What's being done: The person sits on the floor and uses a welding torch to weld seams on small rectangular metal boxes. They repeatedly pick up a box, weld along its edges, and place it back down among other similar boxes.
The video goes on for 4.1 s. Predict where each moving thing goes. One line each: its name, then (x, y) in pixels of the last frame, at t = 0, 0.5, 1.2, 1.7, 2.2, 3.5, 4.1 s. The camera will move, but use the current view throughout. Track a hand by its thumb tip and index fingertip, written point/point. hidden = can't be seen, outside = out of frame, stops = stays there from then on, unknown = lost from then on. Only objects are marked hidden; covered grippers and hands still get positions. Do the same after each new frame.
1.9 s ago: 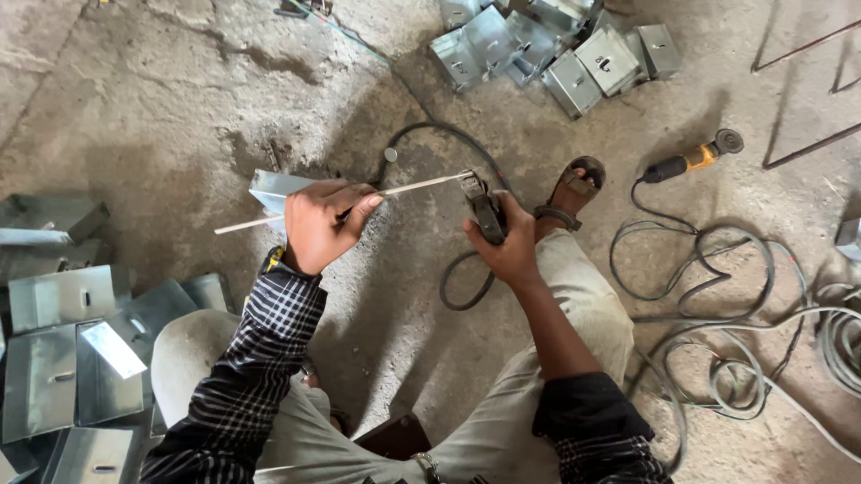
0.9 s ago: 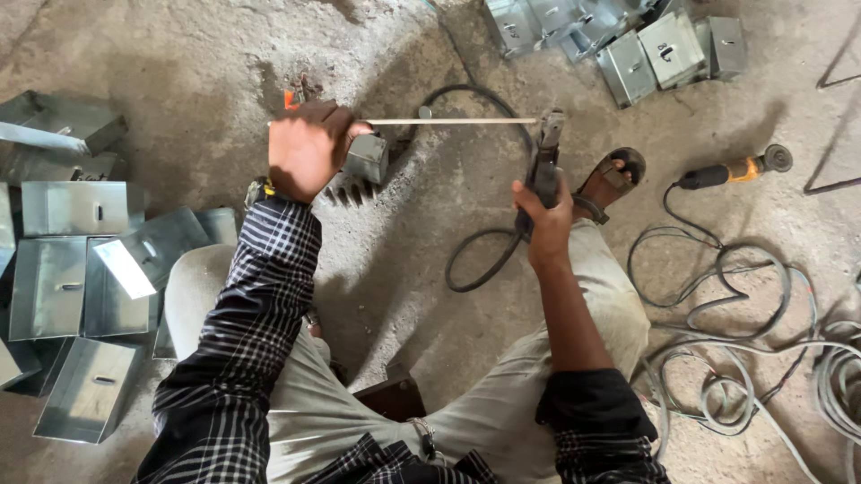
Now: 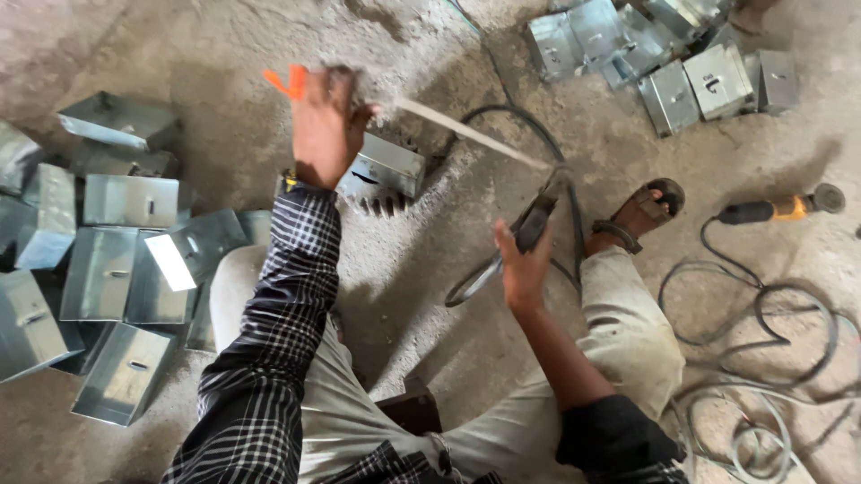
black electrode holder: (537, 218) (512, 189) (526, 196) (471, 194) (518, 186) (490, 180) (579, 166)
thin welding rod: (464, 130) (483, 145) (486, 157) (450, 153) (486, 135) (466, 147) (524, 80)
left hand: (374, 102)/(358, 71) (303, 65)/(287, 41) (294, 66)/(288, 51) (301, 66)/(294, 54) (297, 65)/(295, 57) (339, 70)/(335, 53) (370, 167)/(379, 136)
right hand: (502, 225)/(519, 218) (478, 210)/(514, 204) (496, 198)/(531, 203) (455, 220)/(490, 183) (492, 193)/(520, 183) (467, 214)/(497, 192) (543, 168)/(587, 154)

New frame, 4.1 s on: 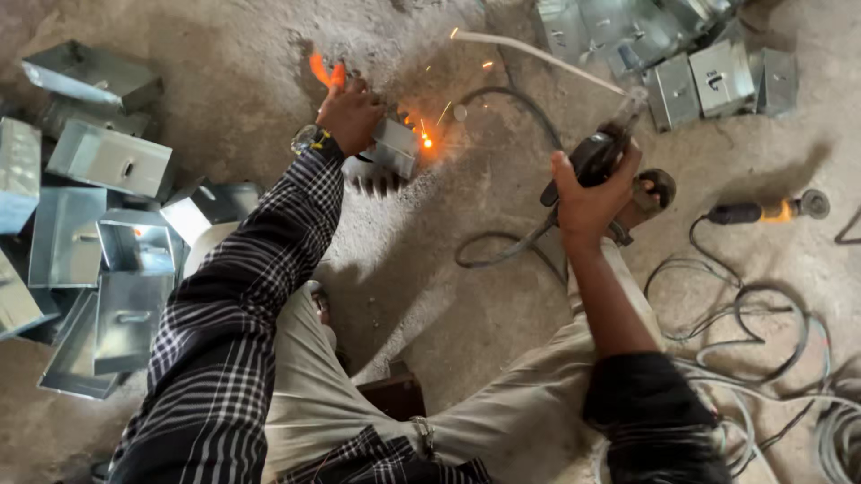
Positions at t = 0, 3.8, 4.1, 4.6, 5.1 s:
black electrode holder: (596, 152) (595, 166) (650, 166) (767, 223) outside
thin welding rod: (541, 54) (519, 62) (614, 56) (781, 65) outside
rectangular metal box: (381, 141) (354, 87) (358, 90) (395, 34) (518, 187)
left hand: (368, 145)/(378, 113) (338, 74)/(316, 26) (358, 96)/(363, 63) (390, 75)/outside (508, 174)/(516, 160)
right hand: (557, 153)/(605, 138) (552, 178)/(608, 147) (614, 170)/(677, 142) (753, 210)/(806, 201) outside

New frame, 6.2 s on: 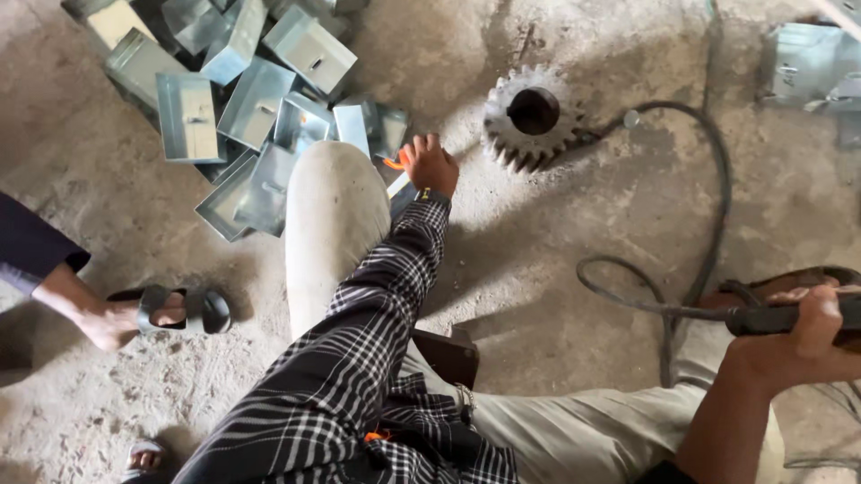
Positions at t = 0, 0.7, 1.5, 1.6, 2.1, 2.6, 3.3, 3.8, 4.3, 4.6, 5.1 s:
black electrode holder: (800, 316) (827, 319) (824, 302) (796, 296) (788, 298) (767, 286) (759, 267) (763, 273) (761, 267) (755, 264) (765, 282)
thin welding rod: hidden (845, 134) (783, 150) (760, 156) (776, 155) (744, 147) (748, 153) (738, 136) (744, 141) (740, 145) (754, 140)
rectangular metal box: (357, 129) (357, 129) (566, 70) (567, 70) (559, 60) (578, 48) (578, 48) (578, 48) (578, 48) (578, 48) (559, 55)
left hand: (444, 153)/(437, 142) (402, 102)/(389, 80) (528, 74)/(515, 19) (530, 57)/(493, 12) (555, 52)/(553, 51) (510, 55)/(488, 54) (483, 60)/(463, 50) (474, 59)/(459, 50) (481, 56)/(461, 46) (481, 53)/(461, 43) (515, 32)/(496, 42)
right hand: (818, 299)/(824, 298) (803, 299)/outside (749, 292)/(832, 295) (732, 289)/(817, 287) (733, 285)/(827, 283) (713, 273)/(797, 268) (702, 263)/(784, 250) (707, 262)/(794, 255) (703, 261)/(778, 249) (696, 260)/(767, 253) (707, 269)/(795, 268)

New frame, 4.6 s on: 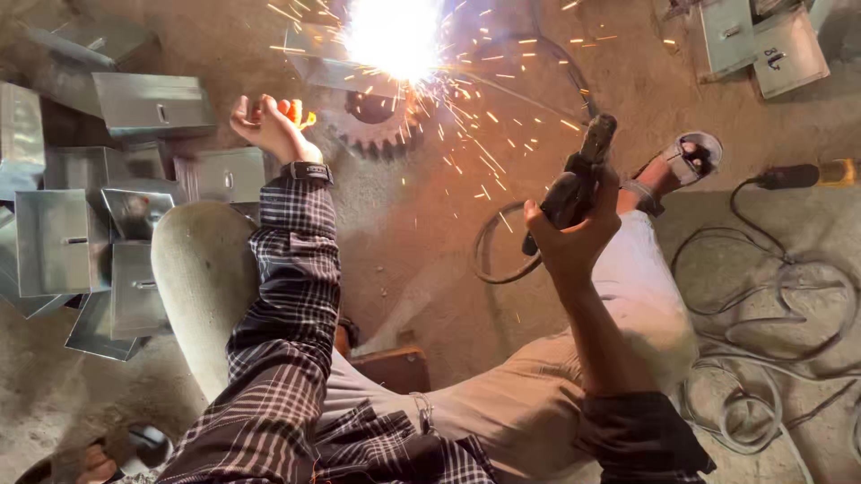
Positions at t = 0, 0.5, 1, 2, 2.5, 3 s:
black electrode holder: (574, 183) (588, 194) (596, 199) (593, 201) (589, 194) (617, 176)
thin welding rod: (511, 91) (519, 83) (531, 88) (525, 98) (535, 107) (542, 49)
rectangular metal box: (336, 59) (345, 66) (353, 57) (367, 74) stops
left hand: (272, 96)/(247, 96) (300, 56)/(290, 73) (335, 43)/(336, 37) unknown
right hand: (533, 201)/(578, 170) (544, 205)/(602, 171) (552, 209)/(613, 174) (552, 214)/(609, 176) (548, 215)/(601, 178) (574, 183)/(627, 151)

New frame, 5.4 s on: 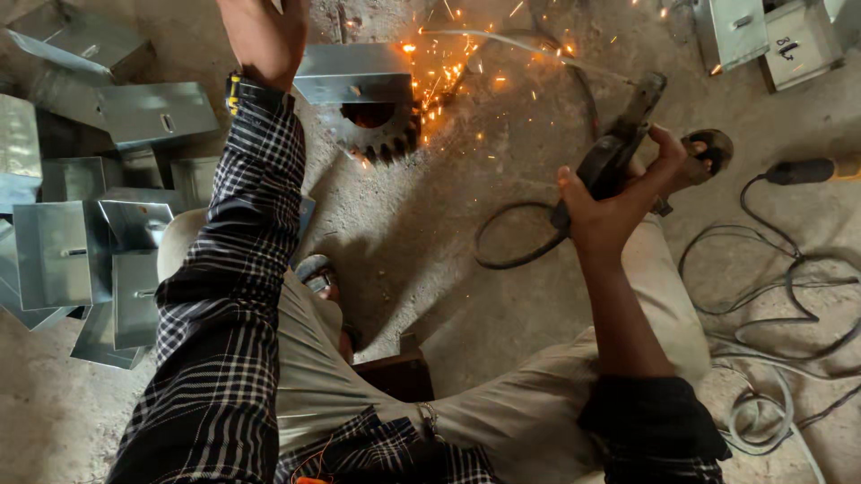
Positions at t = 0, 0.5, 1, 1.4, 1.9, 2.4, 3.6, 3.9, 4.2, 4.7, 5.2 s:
black electrode holder: (613, 148) (603, 145) (628, 150) (636, 155) (625, 159) (618, 158) (601, 149) (597, 146) (606, 146) (597, 151) (617, 154)
thin welding rod: (530, 47) (521, 55) (572, 39) (558, 36) (541, 52) (532, 56) (522, 59) (519, 58) (518, 47) (520, 63) (535, 43)
rectangular metal box: (352, 73) (352, 73) (352, 73) (368, 73) (365, 103) (353, 80) (342, 52) stops
right hand: (565, 168)/(646, 133) (559, 169)/(636, 134) (575, 169)/(666, 137) (583, 170)/(674, 142) (580, 173)/(658, 145) (575, 173)/(652, 142) (562, 169)/(632, 134) (560, 169)/(628, 132) (560, 171)/(640, 127) (559, 171)/(630, 134) (570, 172)/(651, 142)

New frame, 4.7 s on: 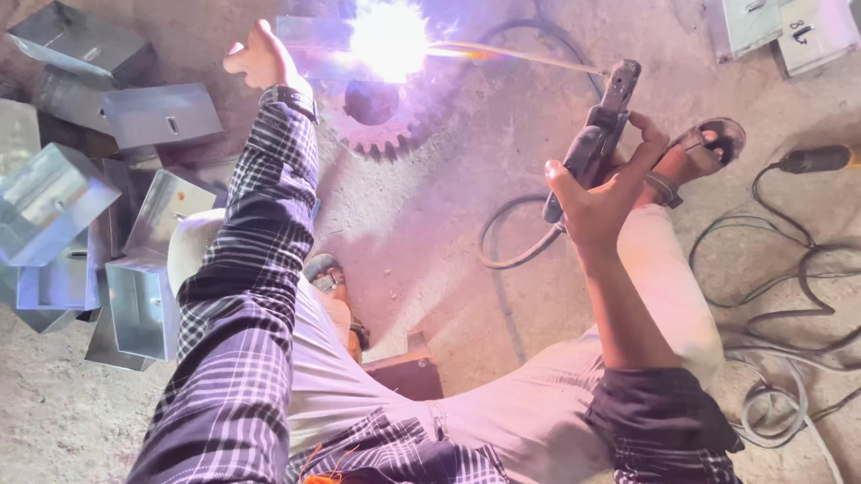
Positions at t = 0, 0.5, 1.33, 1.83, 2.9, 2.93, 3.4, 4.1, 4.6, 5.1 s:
black electrode holder: (595, 140) (614, 143) (604, 151) (603, 145) (658, 145) (666, 145) outside outside (763, 218) (736, 179)
thin welding rod: (515, 54) (529, 34) (511, 56) (511, 59) (619, 24) (635, 27) outside outside hidden hidden
rectangular metal box: (336, 48) (332, 52) (344, 79) (344, 79) (344, 79) (344, 79) (383, 83) (738, 42) stops
left hand: (258, 22)/(235, 46) (302, 29)/(294, 32) (339, 28)/(334, 15) outside unknown
right hand: (557, 161)/(627, 122) (568, 162)/(648, 130) (563, 173)/(636, 137) (559, 170)/(632, 132) (611, 157)/(696, 130) (623, 157)/(709, 133) outside outside (836, 212)/(828, 204) (802, 145)/(776, 138)

